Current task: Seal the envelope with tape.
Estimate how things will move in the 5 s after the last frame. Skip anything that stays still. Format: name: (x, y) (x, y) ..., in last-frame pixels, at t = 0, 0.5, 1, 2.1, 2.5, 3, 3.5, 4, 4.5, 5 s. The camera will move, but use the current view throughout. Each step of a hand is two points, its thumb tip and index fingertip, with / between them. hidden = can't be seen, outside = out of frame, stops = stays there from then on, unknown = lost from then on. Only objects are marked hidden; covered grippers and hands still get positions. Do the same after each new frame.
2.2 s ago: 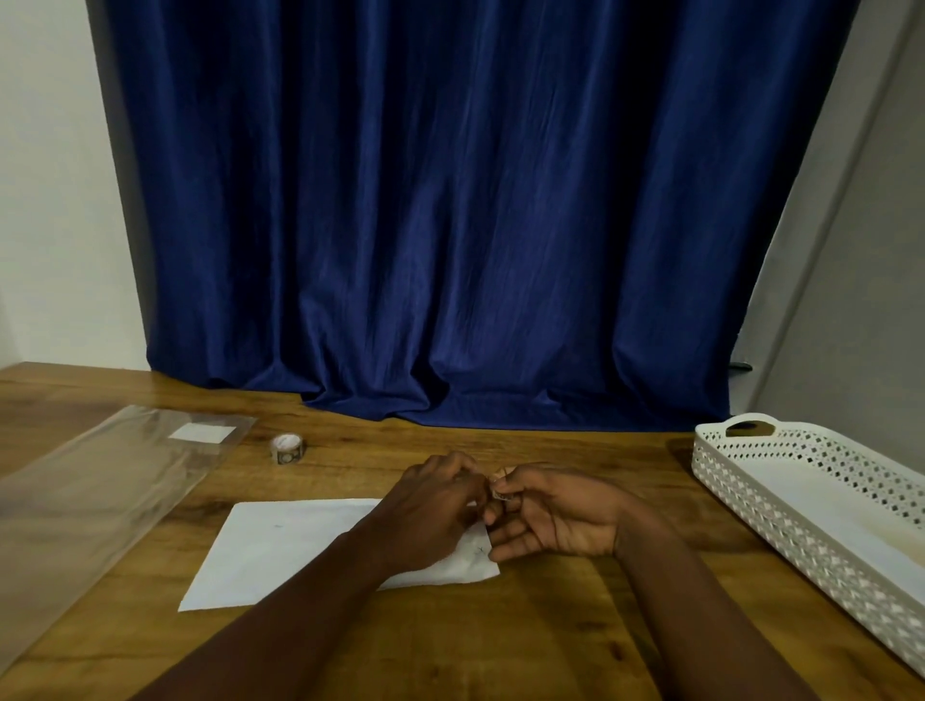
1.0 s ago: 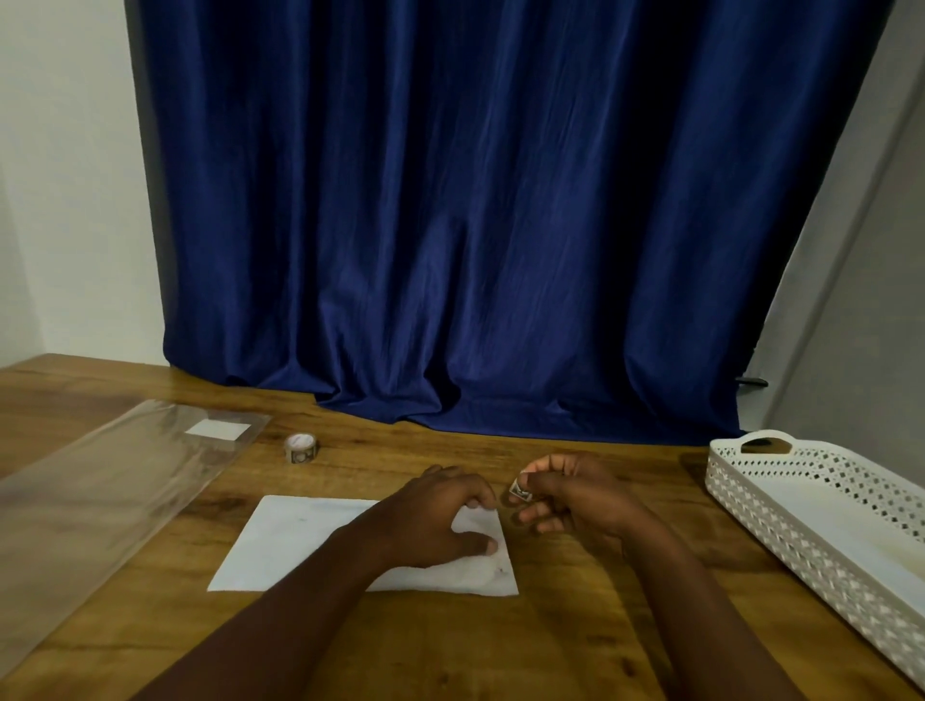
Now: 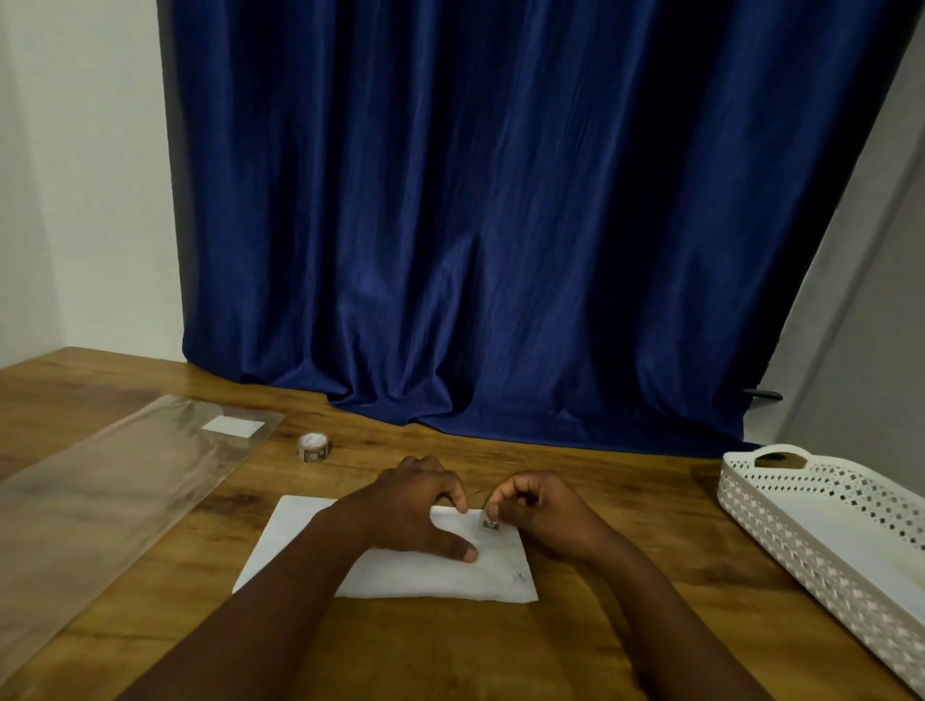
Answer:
white envelope: (390, 549) (391, 550) (391, 549) (393, 555) (393, 553) (394, 556) (393, 557) (396, 554) (463, 548) (528, 390)
small patterned piece of tape: (490, 520) (481, 525) (484, 526) (479, 523) (479, 527) (481, 527) (480, 526) (487, 522) (558, 555) (562, 475)
left hand: (474, 556)/(468, 508) (474, 556)/(468, 510) (476, 556)/(486, 529) (476, 557)/(483, 532) (476, 554)/(489, 522) (484, 561)/(485, 525) (474, 559)/(479, 538) (457, 570)/(442, 508) (515, 580)/(536, 479) (516, 468)/(477, 438)
right hand: (494, 507)/(487, 511) (483, 519)/(478, 525) (475, 523)/(484, 503) (476, 501)/(488, 496) (480, 534)/(484, 501) (483, 515)/(488, 496) (485, 513)/(489, 494) (509, 479)/(497, 478) (510, 524)/(500, 513) (560, 430)/(555, 424)

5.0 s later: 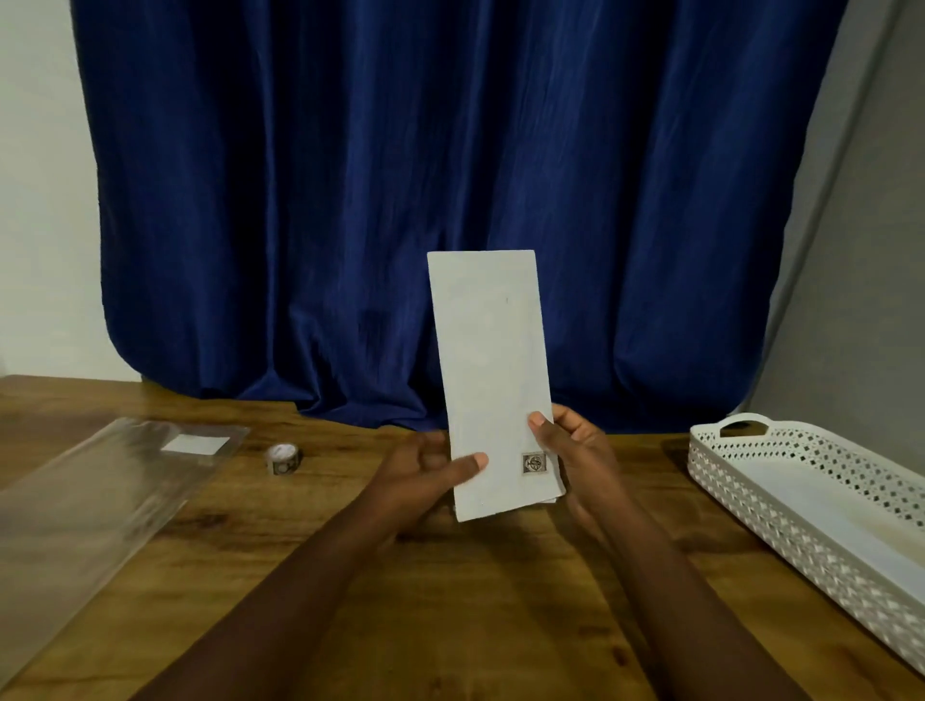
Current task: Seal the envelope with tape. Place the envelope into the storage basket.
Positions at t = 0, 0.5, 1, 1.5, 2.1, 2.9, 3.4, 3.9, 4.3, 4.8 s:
white envelope: (494, 382) (495, 376) (474, 380) (469, 390) (766, 401) (854, 526) stops
small patterned piece of tape: (533, 463) (516, 469) (510, 466) (509, 470) (867, 484) (924, 559) outside hidden hidden hidden
small patterned tape roll: (283, 458) (283, 458) (283, 458) (283, 458) (283, 458) (283, 458) (283, 458) (283, 458) (285, 455) (415, 490)
left hand: (488, 460)/(449, 433) (495, 494)/(487, 479) (487, 483)/(464, 458) (490, 493)/(468, 460) (534, 571)/(532, 516) (538, 575)/(531, 531) (536, 576)/(536, 534) (429, 456)/(437, 438) (301, 462)/(266, 444) (426, 504)/(406, 433)
right hand: (530, 418)/(525, 413) (523, 424)/(514, 418) (511, 434)/(501, 428) (505, 453)/(497, 440) (841, 461)/(837, 455) (924, 592)/(920, 574) (849, 490)/(846, 469) (443, 479)/(438, 452) (408, 507)/(416, 466) (412, 517)/(401, 479)

